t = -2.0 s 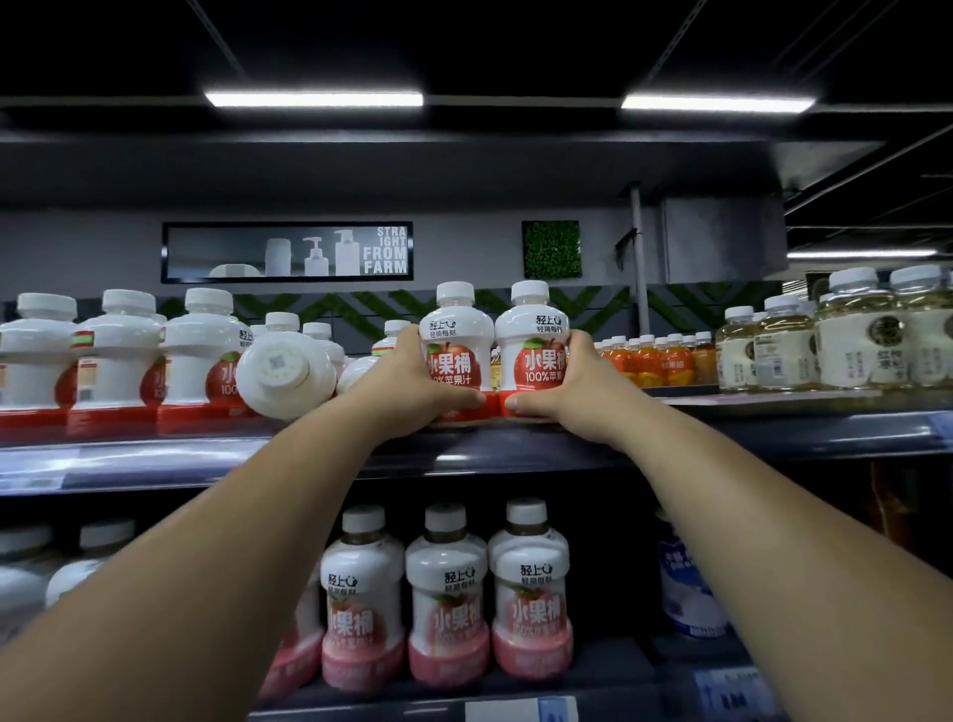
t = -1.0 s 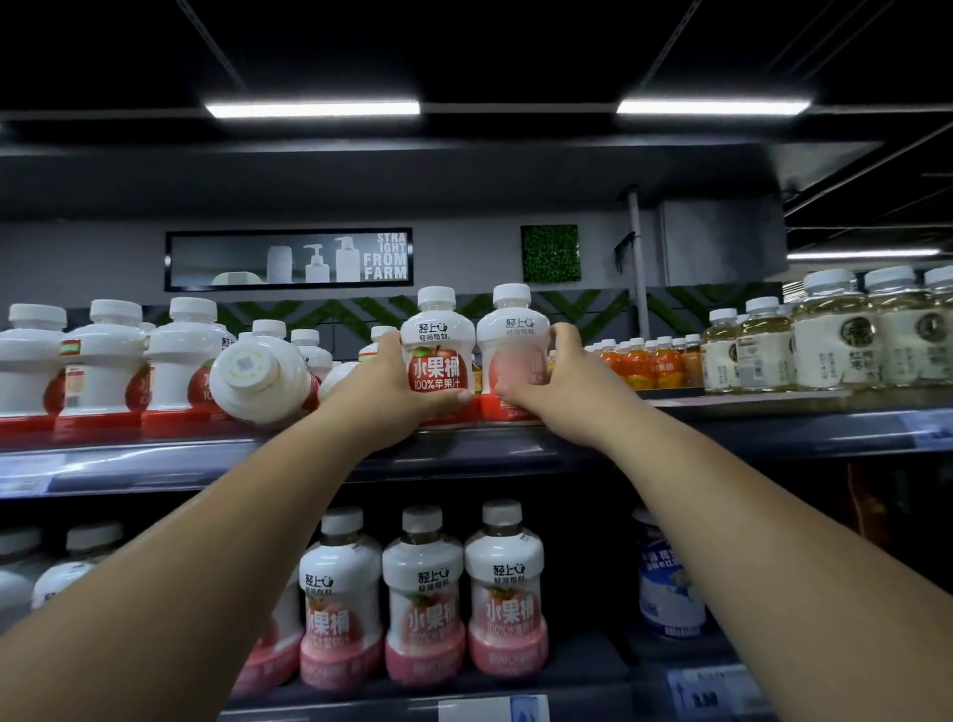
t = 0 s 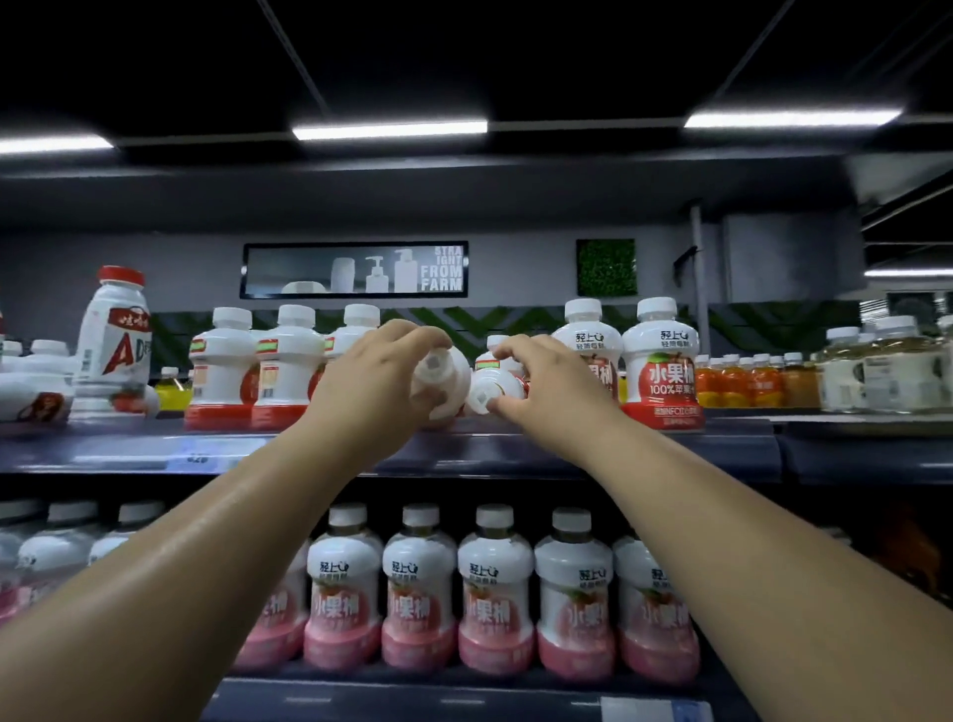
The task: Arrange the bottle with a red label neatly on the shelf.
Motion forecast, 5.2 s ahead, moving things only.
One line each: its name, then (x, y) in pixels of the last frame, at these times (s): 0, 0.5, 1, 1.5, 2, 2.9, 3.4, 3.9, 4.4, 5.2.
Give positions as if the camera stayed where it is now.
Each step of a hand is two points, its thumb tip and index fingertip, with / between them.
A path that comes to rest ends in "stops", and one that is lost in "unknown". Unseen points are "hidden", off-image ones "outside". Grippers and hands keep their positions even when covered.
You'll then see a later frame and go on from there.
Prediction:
white apple juice bottle with red label: (491, 393) (472, 391) (474, 393) (490, 360) (511, 371) (509, 372) (510, 371) stops
white apple juice bottle with red label: (436, 383) (413, 380) (415, 381) (425, 362) (443, 374) stops
left hand: (442, 391)/(445, 338) (415, 390)/(412, 336) (418, 390)/(417, 336) (439, 306)/(430, 275) (455, 307)/(458, 306) (476, 318)/(460, 322) (464, 315)/(464, 308) (471, 310)/(462, 312) (468, 308)/(457, 311) (536, 306)/(541, 304)
right hand: (491, 401)/(492, 356) (469, 408)/(463, 383) (471, 411)/(459, 392) (486, 303)/(471, 283) (496, 319)/(492, 313) (499, 318)/(494, 312) (480, 303)/(486, 300) (484, 315)/(499, 314) (497, 310)/(492, 312) (577, 302)/(579, 308)

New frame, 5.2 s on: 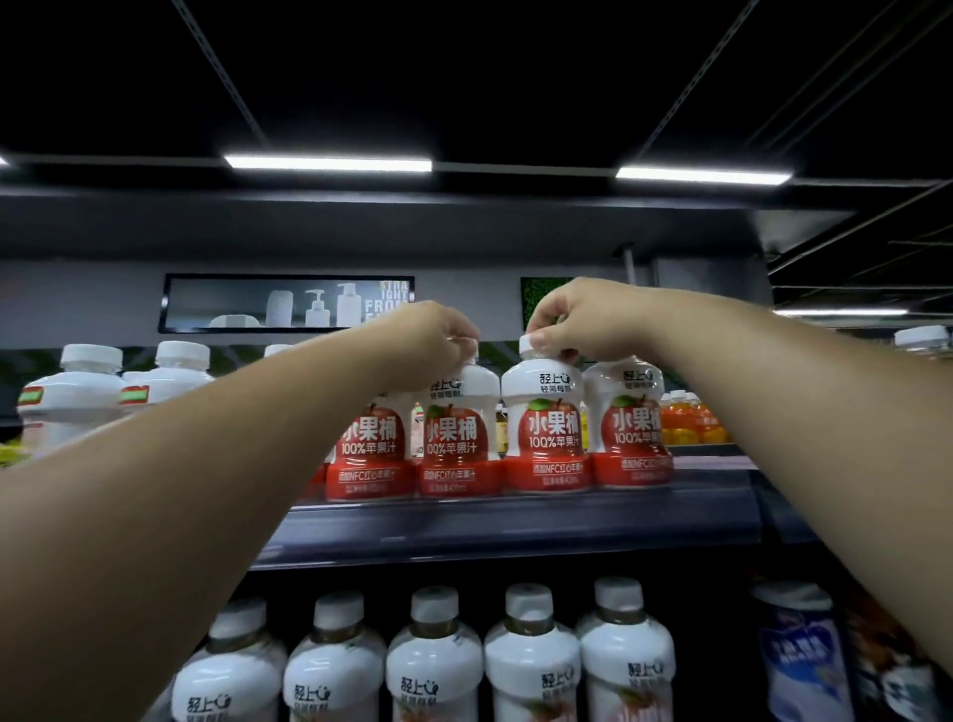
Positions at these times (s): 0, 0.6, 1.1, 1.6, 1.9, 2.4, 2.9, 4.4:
white apple juice bottle with red label: (545, 414) (429, 418) stops
white apple juice bottle with red label: (269, 441) (269, 441) (269, 441) (285, 424) (272, 427) (282, 425) (276, 424) hidden
white apple juice bottle with red label: (163, 382) (163, 382) (163, 382) (155, 432) (168, 435) (177, 431) (181, 429) (188, 423)
white apple juice bottle with red label: (77, 399) (77, 399) (77, 399) (77, 399) (77, 399) (77, 399) (77, 399) (56, 429)
left hand: (479, 342)/(485, 339) (404, 345)/(405, 339) (301, 325)/(318, 301) (204, 349)/(206, 352) (212, 354)/(223, 334) (221, 350)/(219, 355) (226, 343)/(220, 351) outside
right hand: (526, 338)/(527, 345) (468, 332)/(477, 326) (325, 342)/(337, 321) (224, 360)/(281, 357) (240, 358)/(242, 350) (248, 355)/(269, 360) (255, 353)/(247, 355) (55, 354)/(43, 342)

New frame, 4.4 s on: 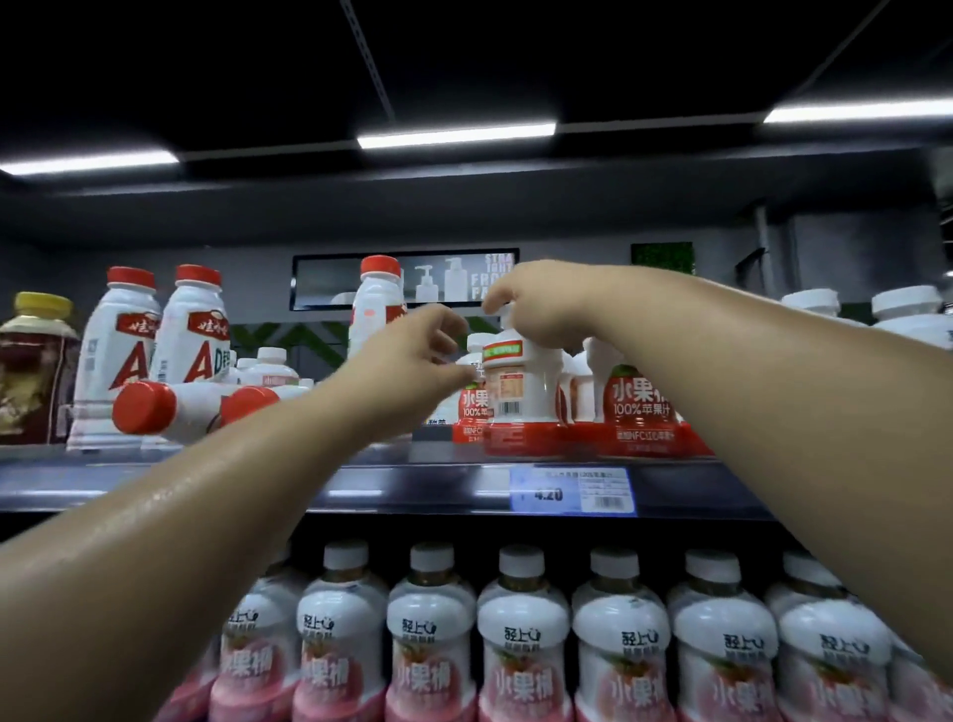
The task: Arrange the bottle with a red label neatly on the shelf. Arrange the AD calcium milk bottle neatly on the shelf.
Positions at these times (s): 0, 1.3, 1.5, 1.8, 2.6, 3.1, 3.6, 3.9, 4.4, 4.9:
white apple juice bottle with red label: (523, 383) (558, 380) (558, 382) (555, 381) (494, 378) stops
AD calcium milk bottle with red cap: (378, 327) (378, 327) (378, 327) (378, 327) (368, 350) (411, 348) (417, 354) (421, 356) stops
AD calcium milk bottle with red cap: (271, 405) (271, 405) (271, 405) (271, 405) (290, 418) (310, 379) (359, 361) (362, 352) stops
left hand: (477, 368)/(469, 332) (577, 405)/(504, 343) (566, 404)/(501, 350) (553, 401)/(500, 352) (260, 454)/(275, 377) (283, 305)/(294, 240) (384, 381)/(341, 339) (391, 369)/(373, 349) (383, 411)/(359, 368) (387, 407)/(356, 361)
right hand: (522, 312)/(482, 303) (654, 427)/(677, 341) (657, 429)/(680, 340) (655, 434)/(662, 352) (320, 409)/(388, 312) (362, 416)/(432, 316) (391, 414)/(448, 322) (384, 406)/(453, 328) (380, 419)/(455, 343) (398, 413)/(462, 336)

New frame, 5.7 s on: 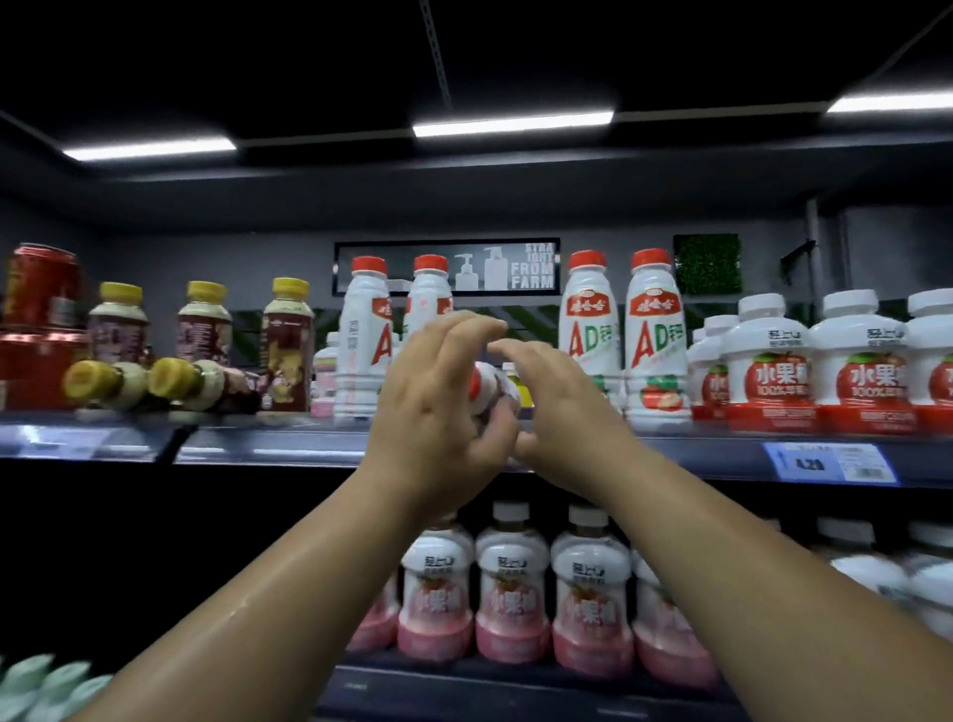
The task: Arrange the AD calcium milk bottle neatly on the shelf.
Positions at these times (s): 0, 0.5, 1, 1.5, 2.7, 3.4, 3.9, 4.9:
AD calcium milk bottle with red cap: (491, 389) (488, 344) (517, 329) (537, 340) stops
AD calcium milk bottle with red cap: (427, 305) (427, 305) (427, 305) (427, 305) (427, 305) (436, 338) (439, 336) (456, 334)
AD calcium milk bottle with red cap: (363, 336) (363, 336) (363, 336) (363, 336) (363, 336) (371, 338) (389, 330) (413, 334)
left hand: (500, 393)/(494, 325) (473, 403)/(453, 335) (522, 384)/(504, 335) (569, 386)/(526, 346) (401, 385)/(375, 319) (393, 393)/(357, 339) (398, 403)/(381, 353) (425, 397)/(394, 328)
right hand: (492, 418)/(489, 348) (457, 347)/(480, 306) (511, 317)/(538, 259) (622, 381)/(677, 310) (439, 393)/(452, 325) (396, 391)/(472, 315) (411, 385)/(467, 317) (439, 386)/(478, 320)

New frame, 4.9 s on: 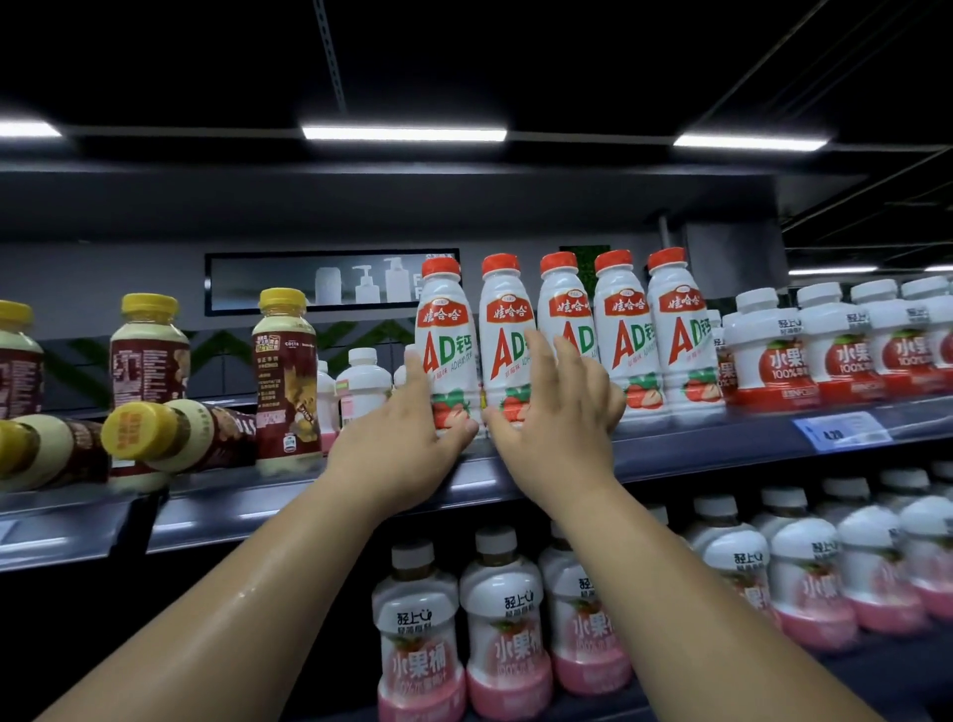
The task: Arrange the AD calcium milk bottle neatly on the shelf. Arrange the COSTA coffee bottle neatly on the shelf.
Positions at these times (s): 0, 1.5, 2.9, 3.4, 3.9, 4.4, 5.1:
COSTA coffee bottle with yellow cap: (286, 380) (285, 379) (321, 375) (319, 374) (324, 375) stops
COSTA coffee bottle with yellow cap: (182, 435) (191, 412) (263, 378) stops
left hand: (471, 415)/(416, 341) (191, 412)/(171, 361) (281, 425)/(252, 350) (291, 431)/(252, 356) (282, 426)/(254, 353) (281, 423)/(253, 359) (279, 425)/(251, 360)
right hand: (489, 402)/(531, 325) (247, 412)/(312, 343) (300, 429)/(346, 339) (298, 434)/(335, 347) (291, 433)/(348, 334) (295, 438)/(364, 328) (293, 429)/(360, 348)

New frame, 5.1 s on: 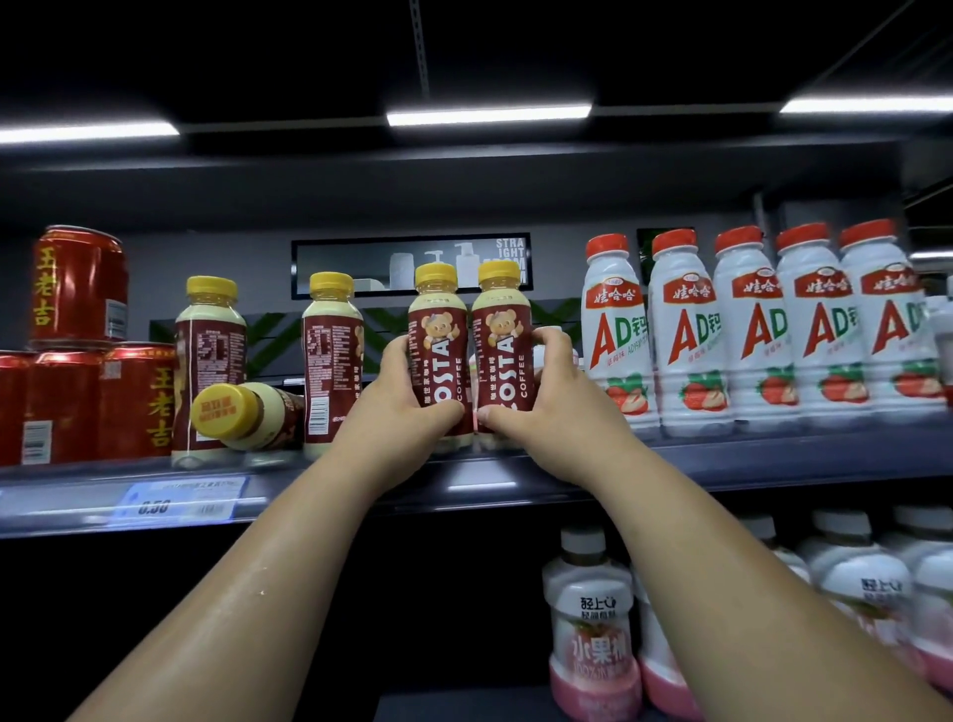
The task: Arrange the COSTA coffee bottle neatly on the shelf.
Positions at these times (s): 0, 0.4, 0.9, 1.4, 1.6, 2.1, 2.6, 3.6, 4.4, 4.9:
COSTA coffee bottle with yellow cap: (250, 415) (250, 415) (250, 415) (250, 415) (250, 415) (255, 413) (278, 355) (296, 364) (308, 364) (330, 362)
COSTA coffee bottle with yellow cap: (332, 362) (332, 362) (332, 362) (332, 362) (332, 362) (327, 364) (336, 357) (345, 359) (348, 361) (378, 360)
left hand: (463, 402)/(427, 338) (462, 397)/(428, 344) (467, 396)/(432, 345) (364, 454)/(353, 380) (289, 470)/(299, 428) (239, 439)/(224, 388) (252, 268)/(246, 243) (296, 389)/(267, 344) (297, 386)/(266, 343) (345, 397)/(293, 342)
right hand: (477, 407)/(532, 328) (478, 409)/(522, 333) (477, 406)/(521, 333) (446, 411)/(466, 342) (324, 440)/(332, 364) (296, 414)/(355, 312) (295, 407)/(358, 305) (305, 410)/(375, 312) (317, 412)/(362, 327) (473, 403)/(498, 324)

